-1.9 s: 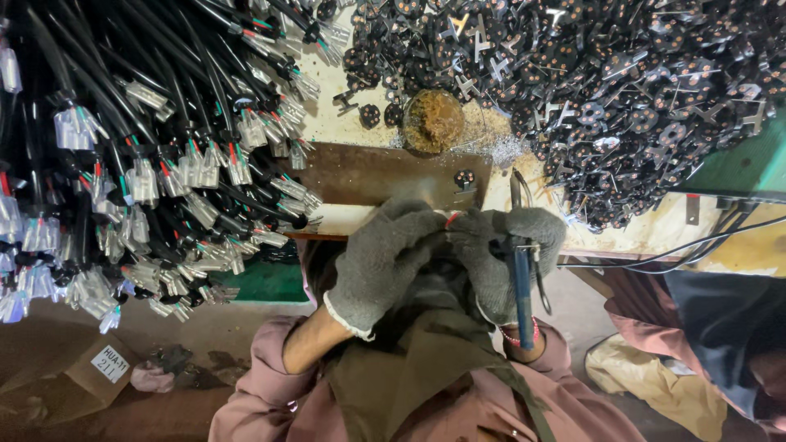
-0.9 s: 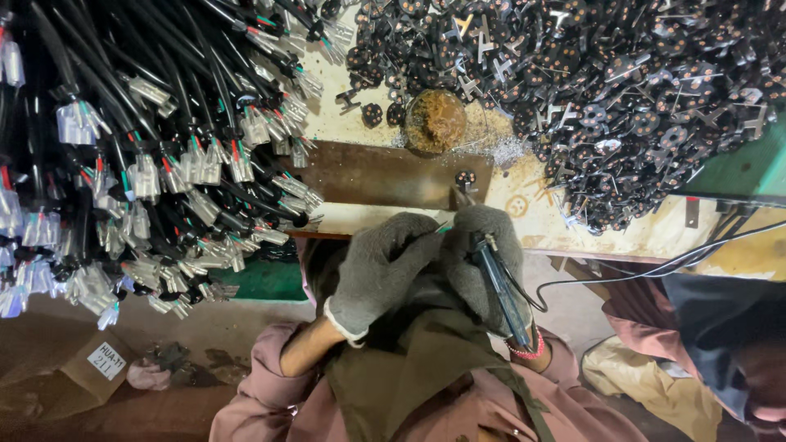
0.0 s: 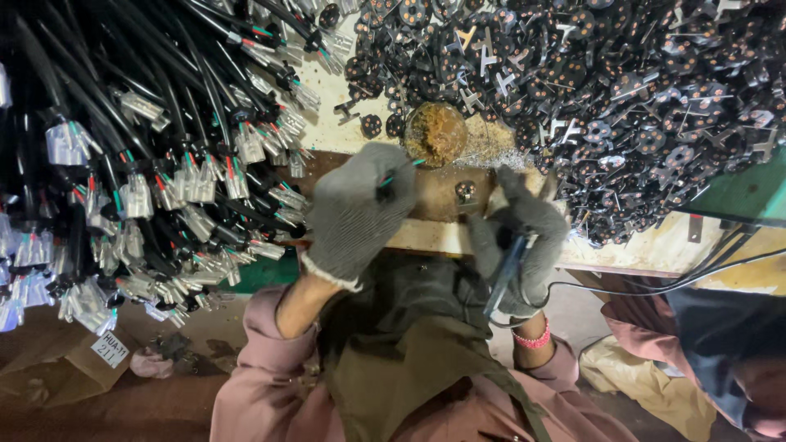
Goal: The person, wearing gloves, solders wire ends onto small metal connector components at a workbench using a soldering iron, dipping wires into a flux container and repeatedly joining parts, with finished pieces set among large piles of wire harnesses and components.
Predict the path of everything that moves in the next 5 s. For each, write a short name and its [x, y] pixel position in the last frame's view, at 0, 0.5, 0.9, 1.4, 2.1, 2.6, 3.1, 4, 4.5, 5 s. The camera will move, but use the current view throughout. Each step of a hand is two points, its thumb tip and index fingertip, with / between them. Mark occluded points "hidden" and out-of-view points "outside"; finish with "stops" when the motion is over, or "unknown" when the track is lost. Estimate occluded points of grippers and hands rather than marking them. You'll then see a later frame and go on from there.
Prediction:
blue-handled soldering iron: [517, 249] [499, 245] [509, 268] [486, 272] [493, 267] [491, 267] [494, 263] [502, 270] [488, 272] [492, 275]
black wire harness with colored leads: [393, 179] [390, 207] [417, 211] [422, 213] [426, 210] stops
round black connector disc: [465, 192] [455, 199] [442, 197] [443, 200] [445, 194] [446, 196] [444, 194] [446, 197] stops
left hand: [409, 168]/[405, 165] [411, 202]/[405, 195] [430, 211]/[428, 203] [433, 214]/[431, 203] [434, 214]/[437, 196] [435, 216]/[436, 203] [435, 212]/[437, 195] [433, 210]/[432, 197] [437, 216]/[436, 195] [437, 217]/[438, 200]
right hand: [470, 219]/[518, 211] [460, 219]/[469, 199] [493, 256]/[492, 222] [461, 260]/[477, 243] [466, 265]/[477, 242] [463, 257]/[475, 236] [466, 259]/[477, 236] [475, 258]/[485, 236] [458, 263]/[474, 237] [464, 260]/[479, 243]

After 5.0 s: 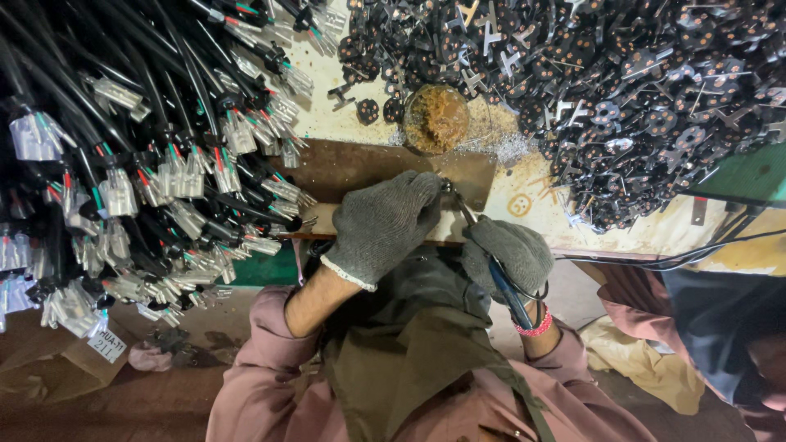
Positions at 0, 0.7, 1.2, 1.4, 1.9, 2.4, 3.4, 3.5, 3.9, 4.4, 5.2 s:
blue-handled soldering iron: [493, 262] [488, 263] [484, 264] [509, 266] [535, 253] [531, 254] [516, 243] [517, 243] [488, 223] [460, 266] [504, 252]
black wire harness with colored leads: [426, 199] [426, 200] [428, 199] [426, 199] [422, 202] [429, 208] [430, 212] [431, 213] [428, 214] [435, 202] [421, 217]
left hand: [436, 204]/[436, 186] [438, 206]/[434, 187] [440, 205]/[438, 186] [436, 200]/[435, 188] [425, 199]/[425, 191] [440, 211]/[432, 208] [442, 217]/[436, 210] [439, 218]/[431, 213] [444, 226]/[435, 201] [436, 196]/[422, 195] [422, 230]/[417, 214]
right hand: [464, 247]/[479, 230] [463, 249]/[473, 232] [461, 260]/[470, 234] [484, 239]/[494, 222] [503, 233]/[512, 222] [506, 225]/[516, 220] [491, 218]/[501, 204] [494, 211]/[505, 199] [456, 199]/[478, 180] [436, 251]/[448, 235] [457, 236]/[471, 219]

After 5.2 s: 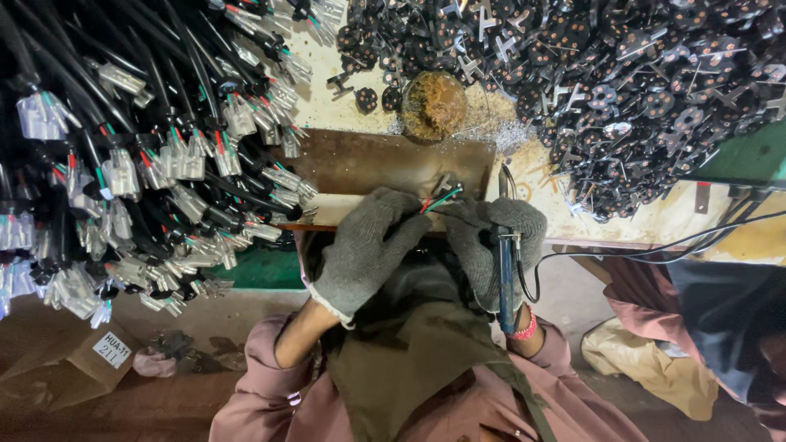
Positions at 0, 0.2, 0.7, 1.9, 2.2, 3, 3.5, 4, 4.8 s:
blue-handled soldering iron: [506, 246] [502, 248] [509, 245] [512, 242] [495, 242] [496, 233] [491, 222] [501, 259] [492, 256]
black wire harness with colored leads: [422, 210] [422, 204] [435, 216] [401, 102] [403, 202] [437, 198] [439, 188] [435, 192] [433, 197]
round black connector disc: [452, 189] [449, 169] [440, 188] [398, 67] [415, 174] [445, 184] [449, 179] [447, 184] [446, 186]
left hand: [423, 222]/[418, 206] [419, 213]/[417, 198] [431, 222]/[433, 205] [404, 110]/[402, 107] [415, 207]/[411, 199] [435, 204]/[434, 188] [437, 195]/[433, 183] [439, 188]/[431, 184] [442, 196]/[438, 182]
right hand: [459, 230]/[472, 212] [459, 230]/[472, 212] [468, 233]/[482, 216] [471, 210]/[498, 205] [455, 208]/[466, 191] [462, 194]/[464, 181] [450, 201]/[476, 178] [475, 237]/[490, 218] [461, 250]/[471, 226]

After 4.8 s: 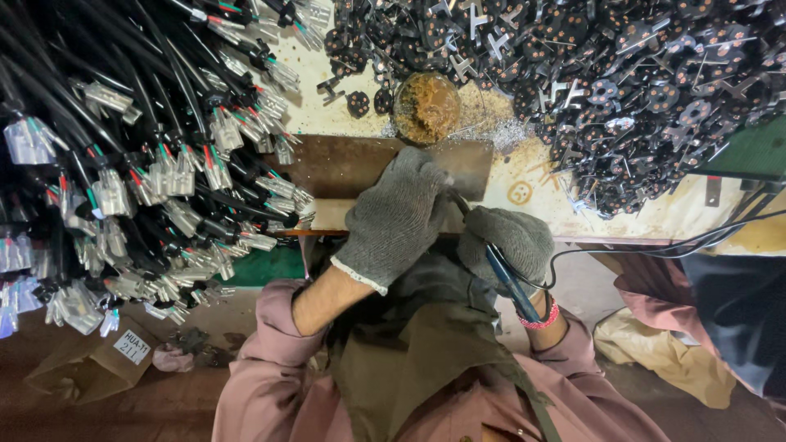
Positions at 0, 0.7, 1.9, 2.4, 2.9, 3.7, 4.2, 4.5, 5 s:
blue-handled soldering iron: [494, 254] [495, 256] [497, 249] [489, 253] [582, 272] [513, 229] [466, 238] [595, 225] [534, 235]
black wire harness with colored leads: [432, 196] [438, 192] [440, 193] [439, 193] [438, 188] [393, 185] [398, 186] [394, 187] [438, 193]
round black connector disc: [446, 184] hidden hidden hidden hidden [403, 172] [408, 174] [406, 174] [449, 186]
left hand: [441, 195]/[438, 180] [439, 193]/[433, 185] [443, 199]/[441, 182] [443, 199]/[439, 186] [444, 195]/[439, 186] [393, 179]/[390, 178] [391, 176]/[388, 179] [398, 177]/[391, 180] [441, 203]/[435, 194]
right hand: [462, 248]/[472, 224] [469, 239]/[479, 222] [467, 243]/[479, 219] [467, 249]/[472, 223] [547, 236]/[559, 222] [457, 180]/[505, 159] [467, 203]/[459, 185] [561, 207]/[581, 182] [508, 228]/[518, 214]

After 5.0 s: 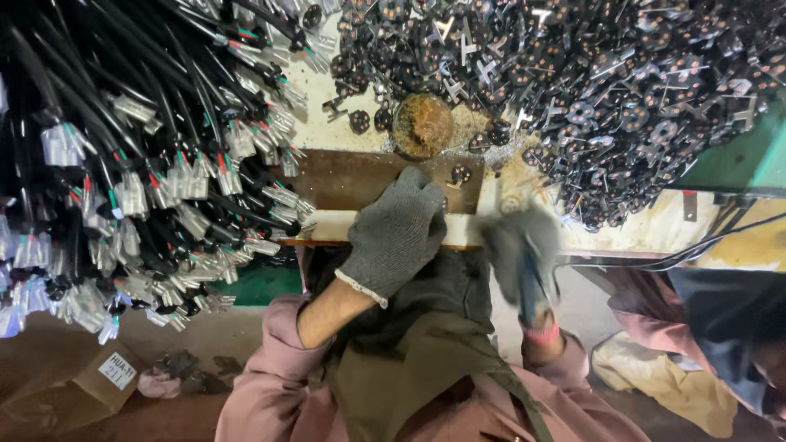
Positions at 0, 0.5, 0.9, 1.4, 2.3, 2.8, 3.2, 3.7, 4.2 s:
blue-handled soldering iron: [526, 252] [475, 238] [543, 225] [525, 219] [492, 255] [505, 239] [505, 244] [516, 243] [513, 241]
black wire harness with colored leads: [434, 209] [423, 213] [492, 188] outside [65, 75] stops
black wire harness with colored leads: hidden hidden hidden hidden [409, 248] [432, 228] [432, 237] [435, 234] [438, 239]
left hand: [436, 219]/[431, 211] [424, 231]/[429, 212] [462, 172]/[467, 142] [122, 104]/[99, 74] [425, 255]/[424, 243] [422, 241]/[423, 222] [424, 247]/[424, 230] [425, 244]/[421, 232] [429, 253]/[431, 242]
right hand: [500, 245]/[510, 231] [452, 216]/[473, 205] [499, 205]/[509, 193] [496, 191]/[508, 185] [469, 238]/[483, 216] [452, 233]/[493, 203] [438, 248]/[447, 222] [450, 242]/[454, 224] [454, 254]/[475, 216]

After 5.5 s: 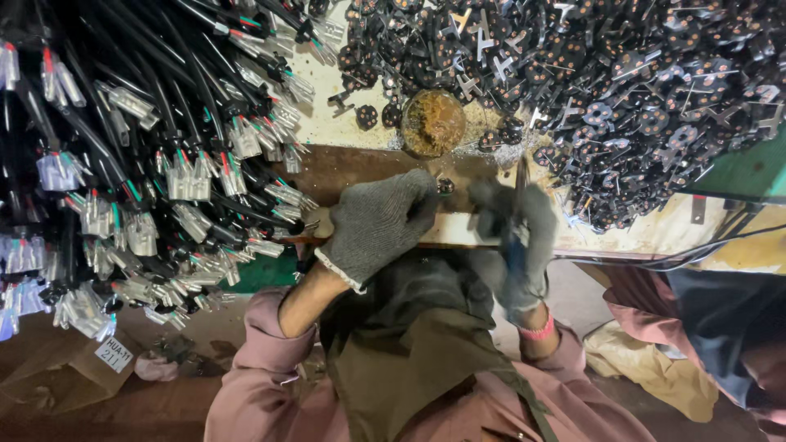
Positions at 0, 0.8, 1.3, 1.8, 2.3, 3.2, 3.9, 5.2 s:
blue-handled soldering iron: [517, 233] [491, 262] [496, 257] [493, 260] [489, 260] [489, 261] [532, 268] [513, 242]
black wire harness with colored leads: [424, 200] [429, 203] [429, 199] [431, 199] [430, 201] [432, 202] [432, 207] [434, 221]
round black connector disc: [445, 187] [447, 180] [445, 187] [448, 183] [446, 183] [453, 180] [460, 199] [449, 197]
left hand: [435, 200]/[425, 198] [442, 208]/[434, 196] [441, 204]/[442, 186] [440, 203]/[438, 186] [441, 205]/[436, 193] [439, 209]/[437, 189] [439, 211]/[438, 199] [436, 231]/[439, 215]
right hand: [475, 233]/[511, 194] [465, 248]/[473, 233] [470, 242]/[478, 229] [470, 246]/[480, 227] [465, 245]/[475, 228] [476, 247]/[484, 230] [523, 238]/[515, 235] [456, 234]/[464, 217]

